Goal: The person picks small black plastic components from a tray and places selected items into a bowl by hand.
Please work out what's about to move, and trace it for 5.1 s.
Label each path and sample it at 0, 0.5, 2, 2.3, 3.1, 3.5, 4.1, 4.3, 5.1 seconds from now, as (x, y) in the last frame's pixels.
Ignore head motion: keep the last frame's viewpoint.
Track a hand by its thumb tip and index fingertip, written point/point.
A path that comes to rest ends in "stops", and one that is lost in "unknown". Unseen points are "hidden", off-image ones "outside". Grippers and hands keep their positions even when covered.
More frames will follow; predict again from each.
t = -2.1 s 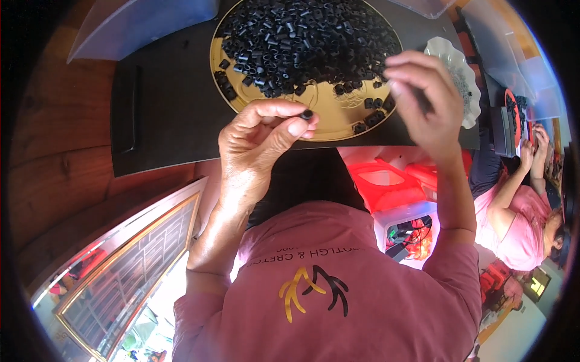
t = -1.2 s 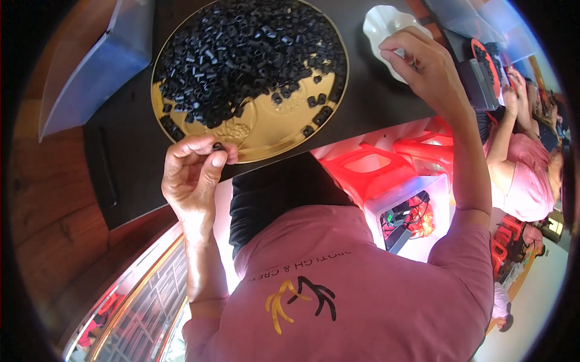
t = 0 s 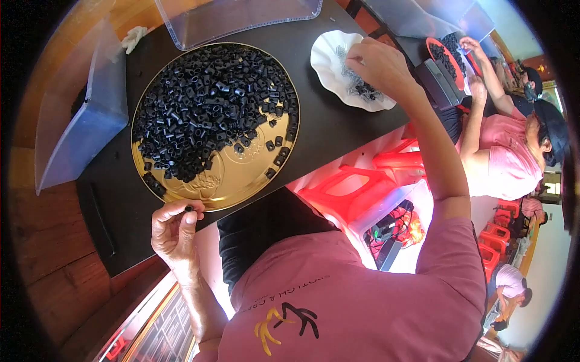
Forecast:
small black plastic plunger: (188, 209) (191, 207) (195, 207) (196, 206) (197, 205) (201, 201) (209, 201) (202, 205) (203, 224)
pinch of small metal springs: hidden hidden hidden hidden hidden (293, 90) (231, 180) stops
left hand: (193, 213)/(182, 204) (196, 211)/(185, 201) (199, 213)/(187, 204) (199, 211)/(189, 203) (199, 211)/(189, 202) (202, 207)/(194, 198) (210, 206)/(202, 199) (206, 213)/(195, 203) (206, 231)/(196, 221)
right hand: (353, 59)/(356, 59) (346, 60)/(348, 62) (349, 55)/(346, 38) (347, 62)/(345, 45) (360, 46)/(359, 45) (298, 90)/(291, 88) (239, 150)/(232, 145) (241, 146)/(233, 140) (242, 152)/(240, 147)

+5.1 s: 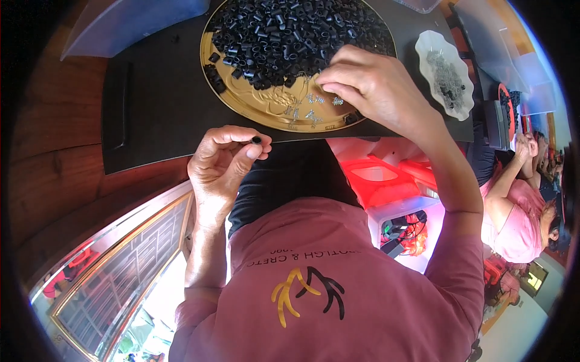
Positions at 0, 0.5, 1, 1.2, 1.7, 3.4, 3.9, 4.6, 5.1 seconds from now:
small black plastic plunger: (256, 140) (262, 139) (264, 138) (265, 138) (278, 133) (284, 145) (282, 141) stops
left hand: (256, 149)/(251, 134) (261, 150)/(257, 132) (263, 149)/(259, 131) (265, 149)/(261, 131) (277, 145)/(272, 126) (280, 153)/(280, 137) (277, 148)/(276, 133) (275, 149)/(272, 133) (274, 147)/(272, 131)
right hand: (332, 87)/(330, 82) (322, 78)/(319, 73) (319, 81)/(320, 75) (313, 84)/(316, 77) (330, 86)/(328, 79) (368, 59)/(367, 54) (367, 61)/(363, 55) (383, 77)/(383, 72) (372, 78)/(376, 74)

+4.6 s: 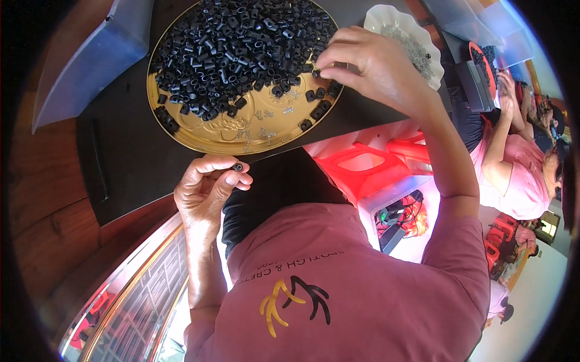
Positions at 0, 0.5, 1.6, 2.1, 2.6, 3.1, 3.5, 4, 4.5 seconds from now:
small black plastic plunger: (237, 167) (237, 167) (264, 123) (267, 128) (272, 132) (282, 146) (282, 137) (277, 130) (277, 116)
black plastic housing shell: (316, 72) hidden (278, 107) (272, 120) (278, 126) (291, 139) (288, 135) (286, 123) (283, 112)
left hand: (236, 175)/(230, 160) (235, 174)/(229, 159) (261, 134)/(257, 116) (263, 136)/(260, 121) (269, 140)/(267, 126) (277, 152)/(275, 139) (277, 140)/(278, 133) (271, 134)/(274, 120) (275, 124)/(276, 114)
right hand: (332, 70)/(331, 65) (322, 74)/(325, 69) (283, 103)/(270, 105) (279, 116)/(268, 116) (285, 127)/(279, 122) (309, 148)/(313, 144) (300, 142)/(308, 136) (295, 134)/(308, 136) (287, 130)/(306, 120)

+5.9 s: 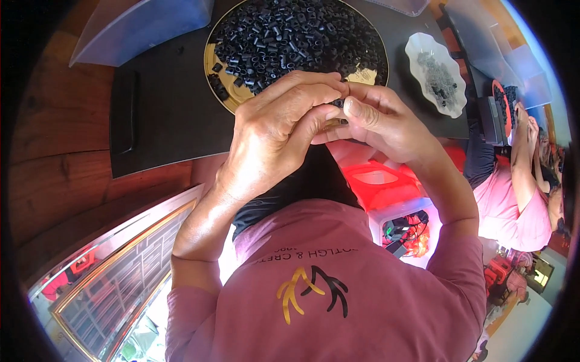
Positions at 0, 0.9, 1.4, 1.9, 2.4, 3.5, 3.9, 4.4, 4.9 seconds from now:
small black plastic plunger: (337, 103) (324, 92) (326, 94) (325, 95) (327, 103) (335, 115) (337, 114) (337, 114) (323, 100)
black plastic housing shell: (343, 103) (333, 89) (336, 91) (333, 94) (335, 103) (339, 114) (342, 112) (340, 114) (338, 105)
left hand: (331, 110)/(340, 97) (321, 101)/(322, 81) (316, 100)/(321, 84) (317, 100)/(321, 86) (319, 107)/(324, 94) (330, 117)/(333, 109) (331, 116)/(334, 109) (332, 118)/(335, 111) (320, 102)/(322, 98)
right hand: (351, 95)/(315, 95) (342, 89)/(329, 91) (343, 92)/(333, 92) (339, 95)/(332, 94) (339, 102)/(335, 106) (345, 114)/(347, 126) (352, 117)/(351, 125) (346, 123)/(353, 120) (320, 116)/(338, 102)

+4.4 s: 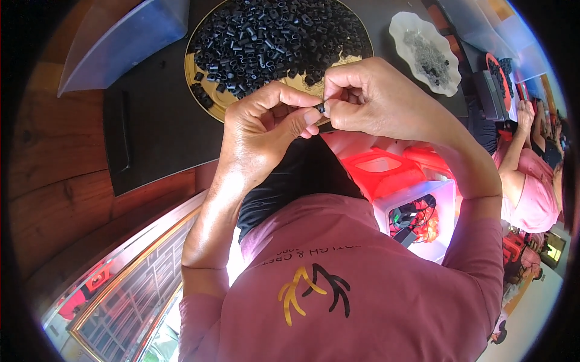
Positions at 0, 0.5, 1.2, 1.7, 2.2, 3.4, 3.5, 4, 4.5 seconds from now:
small black plastic plunger: (320, 108) (305, 95) (308, 84) (311, 88) (307, 81) (313, 84) (312, 82) (308, 84) (307, 82)
black plastic housing shell: (324, 107) (320, 97) (312, 83) (319, 87) (314, 81) (319, 83) (318, 80) (317, 84) (311, 81)
left hand: (315, 112)/(317, 104) (303, 97)/(304, 92) (302, 92)/(305, 78) (306, 95)/(314, 81) (304, 88)/(309, 73) (309, 90)/(317, 71) (305, 87)/(313, 68) (306, 93)/(305, 77) (302, 91)/(303, 76)
right hand: (330, 116)/(339, 111) (304, 111)/(323, 94) (317, 85)/(316, 95) (326, 84)/(293, 88) (324, 73)/(289, 77) (329, 81)/(303, 75) (326, 85)/(312, 64) (326, 88)/(316, 74) (320, 86)/(315, 73)

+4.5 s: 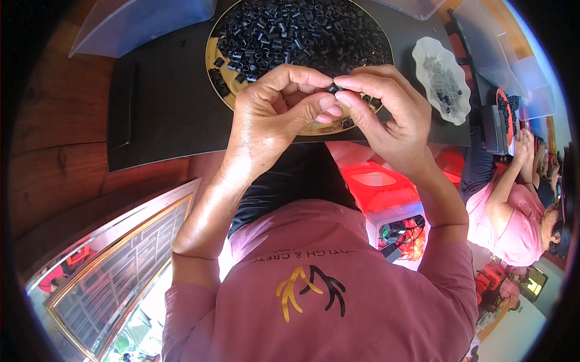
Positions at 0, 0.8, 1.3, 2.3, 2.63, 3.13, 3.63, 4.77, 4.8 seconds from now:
small black plastic plunger: (333, 89) (334, 92) (335, 90) (342, 114) (342, 117) (332, 104) (332, 97) (333, 103) (333, 103)
black plastic housing shell: (339, 89) (343, 87) (342, 88) (349, 114) (346, 118) (337, 105) (337, 97) (343, 103) (344, 102)
left hand: (326, 97)/(329, 82) (325, 95)/(329, 83) (328, 96)/(330, 83) (337, 120)/(341, 104) (339, 120)/(341, 109) (330, 104)/(332, 96) (333, 102)/(332, 92) (324, 102)/(332, 95) (324, 101)/(332, 94)
right hand: (346, 95)/(345, 82) (353, 89)/(340, 77) (354, 91)/(341, 78) (362, 124)/(365, 128) (358, 127)/(364, 127) (350, 116)/(356, 115) (357, 110)/(359, 106) (352, 109)/(348, 115) (352, 108)/(348, 113)

